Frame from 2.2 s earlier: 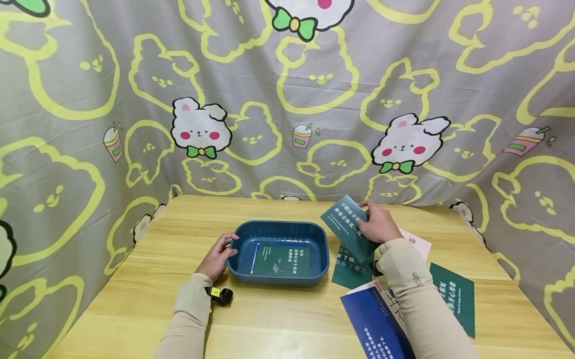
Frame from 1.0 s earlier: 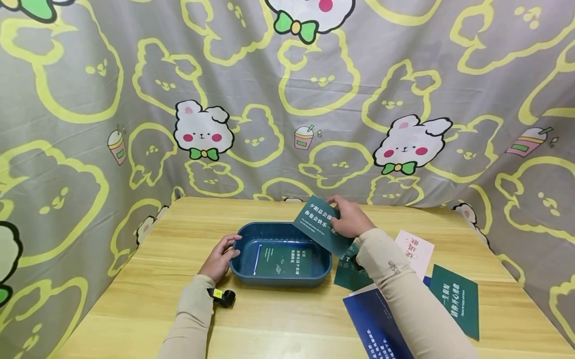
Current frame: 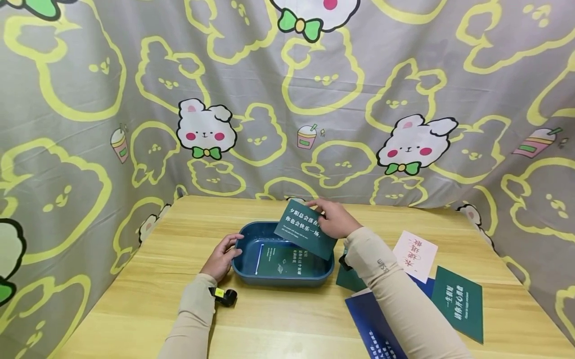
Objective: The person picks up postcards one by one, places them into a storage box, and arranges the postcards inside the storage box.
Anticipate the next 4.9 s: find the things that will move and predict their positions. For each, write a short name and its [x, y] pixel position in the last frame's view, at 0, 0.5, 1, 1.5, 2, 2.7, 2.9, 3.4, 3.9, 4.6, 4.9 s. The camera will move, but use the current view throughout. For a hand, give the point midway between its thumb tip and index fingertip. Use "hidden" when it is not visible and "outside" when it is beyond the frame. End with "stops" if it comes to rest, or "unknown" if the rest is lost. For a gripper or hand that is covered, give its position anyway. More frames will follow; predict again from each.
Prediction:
green postcard with two lines of white text: [305, 228] [301, 235] [299, 242] [294, 250] [291, 253] [288, 256] [288, 256] [287, 256] stops
right hand: [313, 212] [306, 218] [302, 225] [295, 234] [291, 240] [288, 240] [287, 240] [286, 240] [284, 240] [283, 236] [284, 228]

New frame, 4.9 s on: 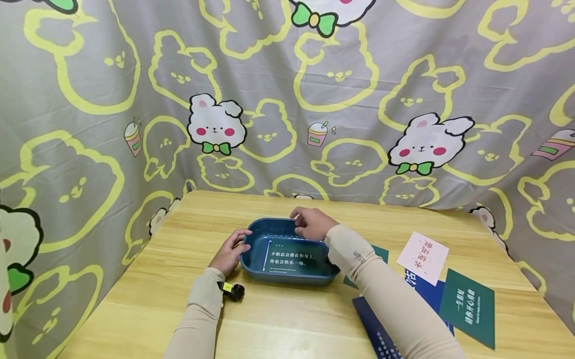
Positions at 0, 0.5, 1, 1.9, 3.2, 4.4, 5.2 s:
pink postcard with red characters: [423, 257] [423, 257] [423, 257] [423, 257] [425, 257] [417, 255] [416, 248]
right hand: [293, 225] [312, 218] [343, 217] [416, 229] [431, 262] [429, 260] [434, 246]

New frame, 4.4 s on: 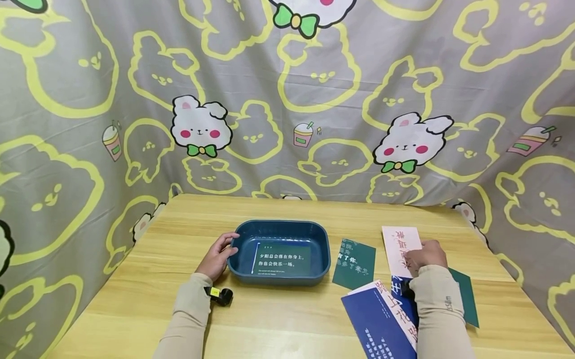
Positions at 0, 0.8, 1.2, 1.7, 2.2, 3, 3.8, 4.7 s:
pink postcard with red characters: [402, 251] [401, 245] [398, 241] [393, 240] [389, 238] [380, 235] [368, 234] [359, 228]
right hand: [415, 256] [418, 243] [415, 239] [410, 237] [405, 233] [397, 229] [383, 227] [372, 220]

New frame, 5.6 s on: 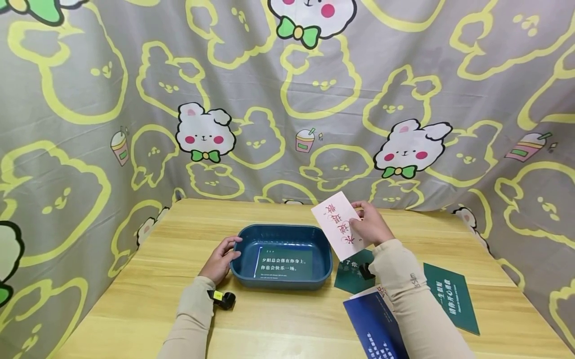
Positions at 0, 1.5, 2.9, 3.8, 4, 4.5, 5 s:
pink postcard with red characters: [341, 225] [311, 228] [292, 246] [286, 255] stops
right hand: [352, 214] [320, 214] [293, 233] [284, 242] [284, 243] [283, 242] [282, 238]

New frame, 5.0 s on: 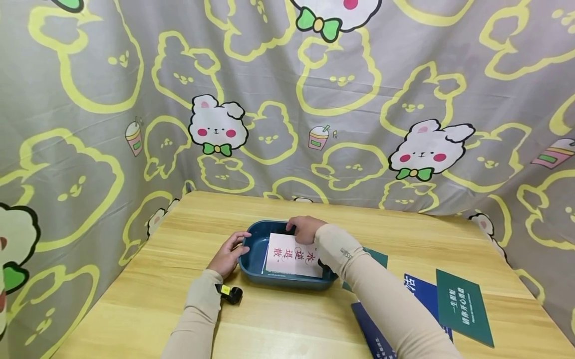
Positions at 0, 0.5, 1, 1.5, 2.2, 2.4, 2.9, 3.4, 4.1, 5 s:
green postcard with faded and bold text: [377, 258] [377, 258] [377, 258] [377, 258] [377, 258] [377, 258] [377, 258] [377, 258] [377, 258] [367, 266]
right hand: [292, 236] [291, 236] [289, 233] [292, 229] [305, 222] [311, 218] [336, 218] [357, 223] [370, 242] [365, 252]

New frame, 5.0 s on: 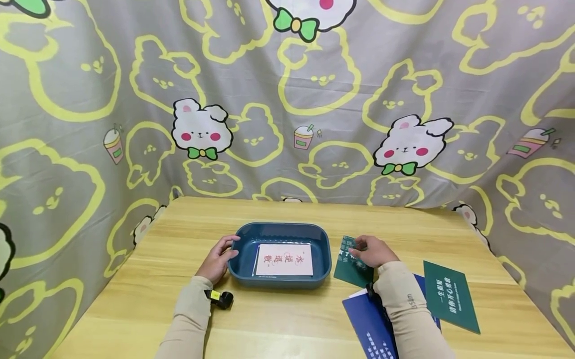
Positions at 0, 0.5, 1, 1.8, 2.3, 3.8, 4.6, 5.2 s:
green postcard with faded and bold text: [355, 262] [358, 253] [360, 251] [359, 248] [363, 249] [369, 245] [370, 243] [360, 243]
right hand: [353, 249] [361, 251] [369, 257] [372, 253] [380, 246] [383, 239] [388, 235] [381, 232]

